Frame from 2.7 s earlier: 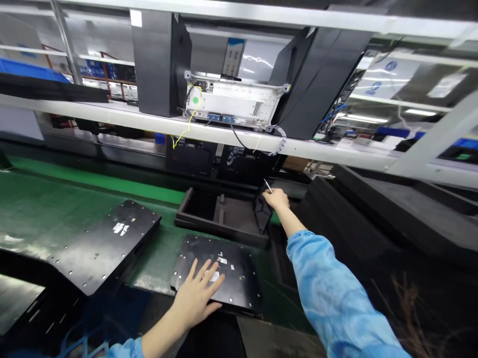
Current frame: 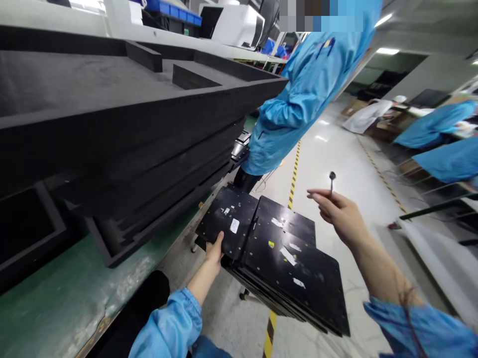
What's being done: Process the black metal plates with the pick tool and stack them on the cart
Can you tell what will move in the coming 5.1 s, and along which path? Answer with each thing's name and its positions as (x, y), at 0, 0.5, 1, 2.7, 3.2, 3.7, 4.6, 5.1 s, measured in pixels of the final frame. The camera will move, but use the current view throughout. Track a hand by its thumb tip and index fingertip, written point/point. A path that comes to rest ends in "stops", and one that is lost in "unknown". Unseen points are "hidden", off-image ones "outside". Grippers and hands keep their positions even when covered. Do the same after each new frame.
small metal pick tool: hidden (280, 286) (351, 308) hidden hidden (286, 272) (284, 247) (281, 232)
black metal plate with white label: (228, 220) (232, 216) (236, 212) stops
stack of black metal plates: (295, 266) (295, 266) (293, 271) (299, 263) (294, 256) (295, 256) (297, 239) (295, 226)

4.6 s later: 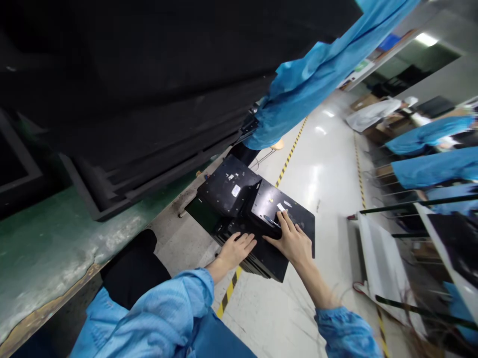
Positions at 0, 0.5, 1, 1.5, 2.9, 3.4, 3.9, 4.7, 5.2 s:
small metal pick tool: (270, 221) (270, 208) (274, 205) hidden hidden hidden (133, 287) (115, 293) hidden
stack of black metal plates: (284, 216) (285, 205) (286, 199) (287, 197) hidden hidden hidden hidden hidden
black metal plate with torn white stickers: hidden hidden hidden hidden hidden outside (20, 301) (32, 292) (34, 291)
right hand: (267, 231)/(280, 211) (267, 222)/(279, 201) (269, 216)/(281, 196) (268, 214)/(281, 192) unknown

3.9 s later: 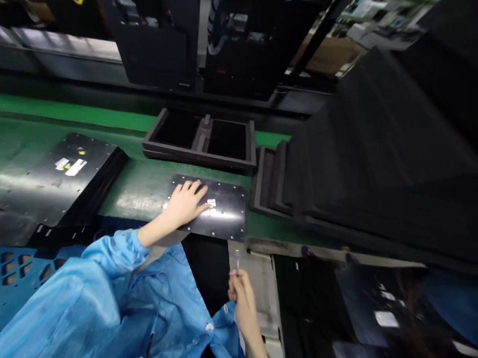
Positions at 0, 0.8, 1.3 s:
small metal pick tool: (238, 262) (224, 250) hidden
left hand: (211, 206)/(207, 190) (214, 191)/(212, 182) (214, 190)/(211, 181)
right hand: (234, 278)/(227, 273) (220, 261)/(216, 258) unknown

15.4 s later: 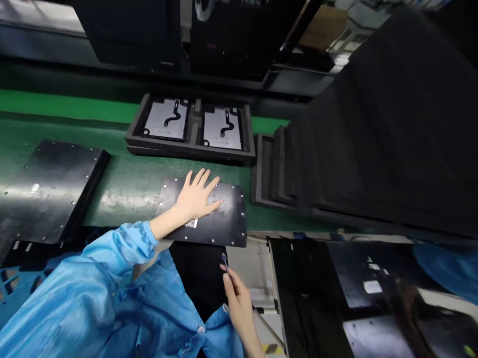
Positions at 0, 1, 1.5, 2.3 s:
small metal pick tool: (226, 263) (226, 255) (226, 251) (227, 248)
black metal plate with barcode sticker: (203, 212) (203, 209) (203, 208) (206, 199)
left hand: (221, 202)/(218, 179) (222, 197)/(216, 180) (221, 202)/(218, 180) (209, 217)/(217, 213)

